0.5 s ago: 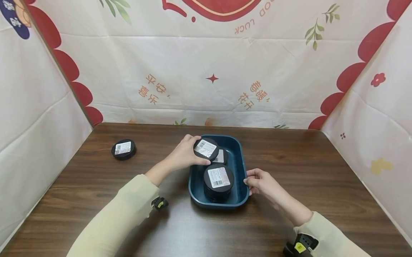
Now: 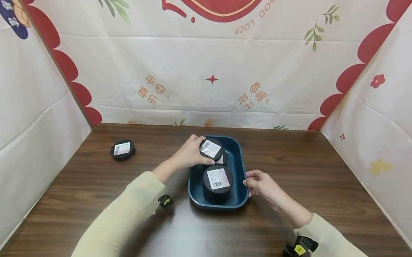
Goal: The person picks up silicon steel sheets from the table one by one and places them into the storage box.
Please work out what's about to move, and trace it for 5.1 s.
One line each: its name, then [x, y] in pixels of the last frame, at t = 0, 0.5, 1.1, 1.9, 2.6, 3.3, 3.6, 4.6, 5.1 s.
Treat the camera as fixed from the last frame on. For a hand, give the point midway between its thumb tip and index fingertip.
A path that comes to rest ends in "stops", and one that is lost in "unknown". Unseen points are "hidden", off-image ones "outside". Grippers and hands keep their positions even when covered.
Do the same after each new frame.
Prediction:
black round disc with white label: [211, 149] [214, 150] [216, 152] stops

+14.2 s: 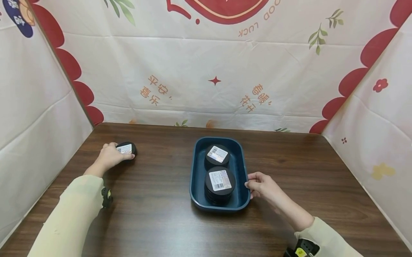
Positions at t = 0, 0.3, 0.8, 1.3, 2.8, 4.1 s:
black round disc with white label: [126, 149] [128, 149] [131, 150] [137, 149] [154, 146] [187, 149]
left hand: [132, 150] [134, 150] [137, 149] [144, 148] [161, 145] [193, 148]

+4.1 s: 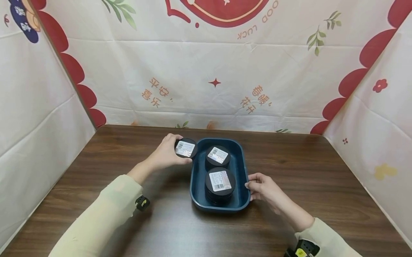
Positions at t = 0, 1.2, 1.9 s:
black round disc with white label: [186, 148] [210, 153] [216, 151]
left hand: [193, 149] [217, 153] [222, 151]

